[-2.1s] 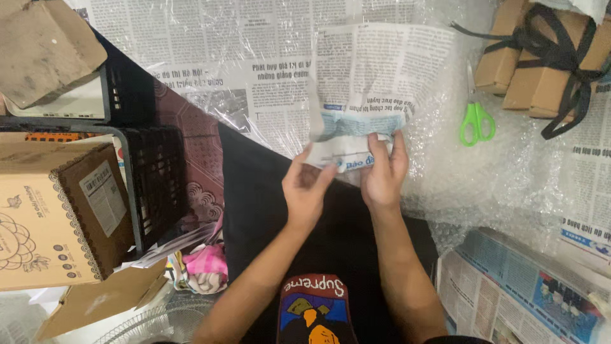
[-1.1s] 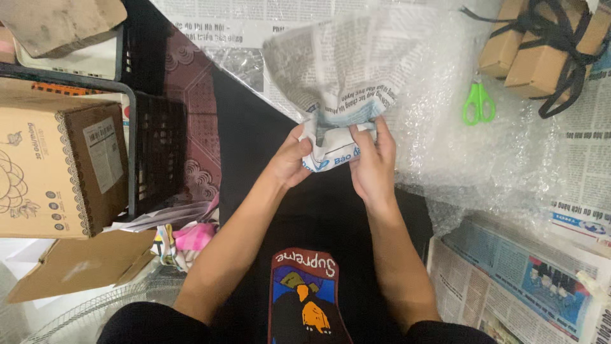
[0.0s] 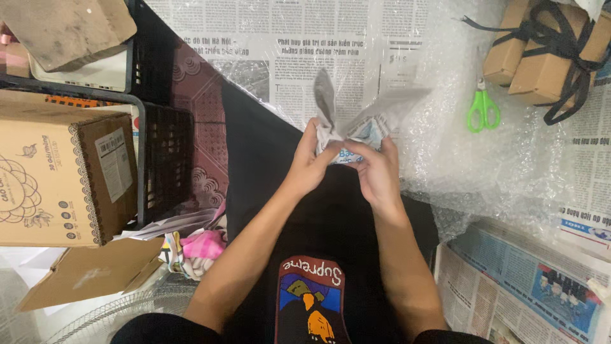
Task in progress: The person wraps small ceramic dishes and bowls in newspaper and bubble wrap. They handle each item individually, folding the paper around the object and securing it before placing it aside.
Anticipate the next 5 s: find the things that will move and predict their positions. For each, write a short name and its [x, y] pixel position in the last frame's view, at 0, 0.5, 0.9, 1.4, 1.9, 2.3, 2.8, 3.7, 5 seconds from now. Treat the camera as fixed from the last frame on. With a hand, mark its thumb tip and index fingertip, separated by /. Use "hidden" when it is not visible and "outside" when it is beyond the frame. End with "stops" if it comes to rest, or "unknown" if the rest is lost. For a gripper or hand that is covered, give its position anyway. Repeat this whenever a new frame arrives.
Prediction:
left hand: [336, 143]/[334, 123] [330, 142]/[331, 118] [350, 156]/[340, 129] [331, 129]/[328, 120] [350, 152]/[341, 135] [344, 139]/[346, 133] [343, 142]/[337, 134] [347, 145]/[342, 130] [351, 156]/[339, 130]
right hand: [353, 142]/[359, 128] [350, 146]/[354, 122] [367, 139]/[364, 128] [346, 150]/[358, 122] [363, 137]/[365, 121] [358, 148]/[364, 122] [355, 149]/[361, 128] [355, 153]/[359, 130] [359, 154]/[357, 133]

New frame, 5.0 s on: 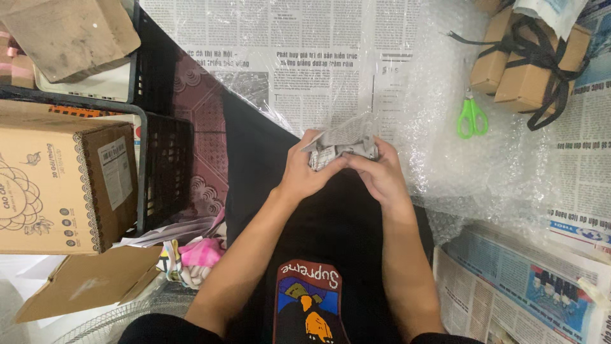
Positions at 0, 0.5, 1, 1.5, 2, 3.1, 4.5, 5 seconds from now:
newspaper wrap with blue headline around a small item: [344, 148] [340, 148] [343, 150] [339, 149] [341, 155] [332, 168] [347, 167] [349, 175]
left hand: [343, 159]/[332, 135] [331, 140]/[331, 130] [339, 151]/[327, 136] [327, 136]/[323, 141] [327, 141]/[324, 145] [315, 133]/[321, 141] [351, 176]/[349, 150] [358, 182]/[355, 167]
right hand: [351, 157]/[349, 138] [340, 164]/[346, 135] [349, 153]/[350, 135] [339, 149]/[345, 135] [355, 140]/[355, 146] [330, 151]/[337, 157] [363, 143]/[359, 130] [388, 145]/[356, 137]

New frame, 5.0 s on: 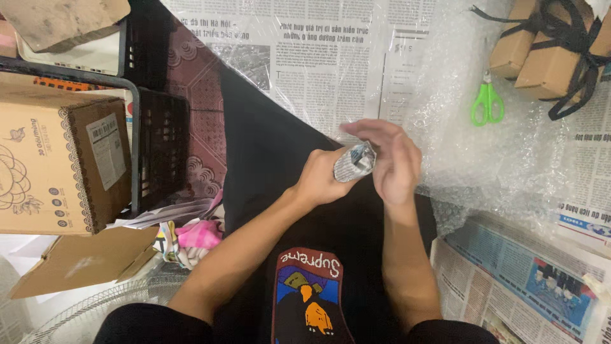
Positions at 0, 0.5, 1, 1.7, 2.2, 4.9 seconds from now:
newspaper wrap with blue headline around a small item: [353, 163] [349, 168] [359, 181] [358, 134] [391, 55] hidden
left hand: [363, 171]/[360, 155] [353, 168]/[356, 146] [368, 188]/[370, 167] [370, 152]/[370, 137] [393, 80]/[393, 47] [338, 3]/outside
right hand: [398, 133]/[364, 123] [361, 170]/[361, 148] [367, 178]/[364, 165] [352, 148]/[365, 130] [377, 51]/[392, 12] outside

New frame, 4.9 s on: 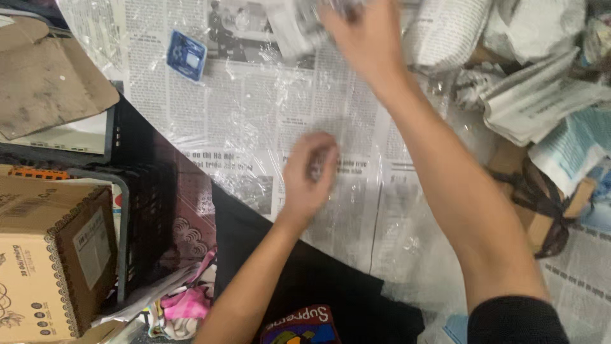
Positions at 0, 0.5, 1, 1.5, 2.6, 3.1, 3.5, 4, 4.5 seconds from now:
creased newspaper sheet with blue 'dong' lettering: [304, 24] [387, 154] [349, 183] [350, 209] [343, 228] [325, 217] [352, 220] [349, 201] [360, 217]
small clear glass vessel: [319, 162] [403, 173] [435, 222] [399, 229] [383, 284] [439, 282] [324, 241] [331, 251] [338, 278]
left hand: [335, 152]/[333, 140] [357, 190]/[385, 175] [327, 188]/[318, 186] [330, 215]/[321, 187] [309, 238]/[300, 214] [290, 258]/[278, 245] [308, 267]/[301, 251] [320, 270]/[327, 263] [308, 277]/[326, 258]
right hand: [333, 30]/[339, 13] [397, 172]/[405, 157] [418, 218]/[421, 217] [388, 228]/[385, 228] [363, 282]/[374, 276] [409, 271]/[416, 268] [313, 249]/[330, 228] [326, 259]/[341, 239] [325, 308]/[341, 268]

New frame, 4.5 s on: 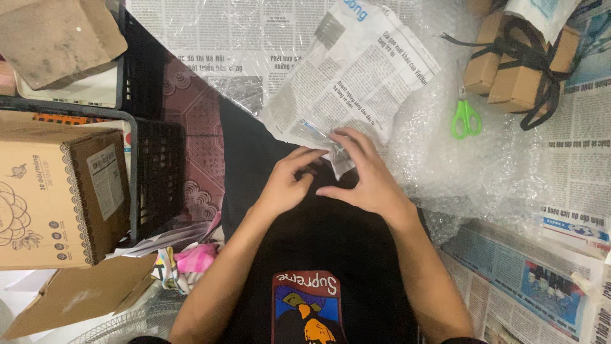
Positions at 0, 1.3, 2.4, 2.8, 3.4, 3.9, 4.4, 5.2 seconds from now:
creased newspaper sheet with blue 'dong' lettering: [348, 88] [341, 111] [339, 106] [331, 98] [334, 96] [332, 99] [342, 106] [327, 95]
left hand: [307, 177]/[323, 152] [318, 165]/[317, 155] [313, 141]/[298, 124] [294, 145]/[297, 139] [308, 142]/[302, 130] [312, 146]/[307, 147] [319, 147]/[297, 121] [303, 148]/[294, 138]
right hand: [322, 187]/[334, 135] [360, 149]/[362, 134] [345, 129]/[351, 124] [327, 141]/[349, 130] [328, 144]/[348, 128] [327, 138]/[344, 129] [331, 124]/[341, 117] [334, 112]/[341, 118]

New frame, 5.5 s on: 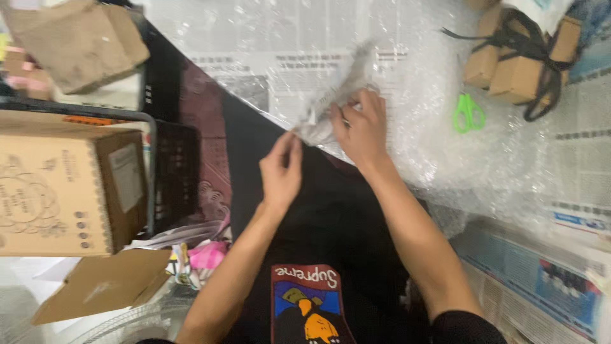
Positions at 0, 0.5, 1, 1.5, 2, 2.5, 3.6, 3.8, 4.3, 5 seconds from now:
creased newspaper sheet with blue 'dong' lettering: [332, 103] [336, 99] [334, 113] [337, 116] [335, 111] [312, 92] [336, 132] [333, 132] [327, 128] [336, 126]
left hand: [299, 143]/[294, 129] [309, 138]/[308, 109] [334, 149]/[320, 120] [326, 142]/[323, 118] [325, 133]/[321, 115] [305, 119]/[303, 109] [324, 134]/[327, 124] [330, 137]/[329, 124] [320, 132]/[320, 122] [334, 137]/[332, 124]
right hand: [333, 108]/[341, 114] [340, 109]/[344, 111] [338, 111]/[347, 102] [343, 113]/[352, 94] [343, 108]/[359, 86] [358, 106]/[408, 73] [352, 125]/[355, 111] [352, 126]/[354, 112] [341, 142]/[347, 114] [356, 124]/[358, 112]

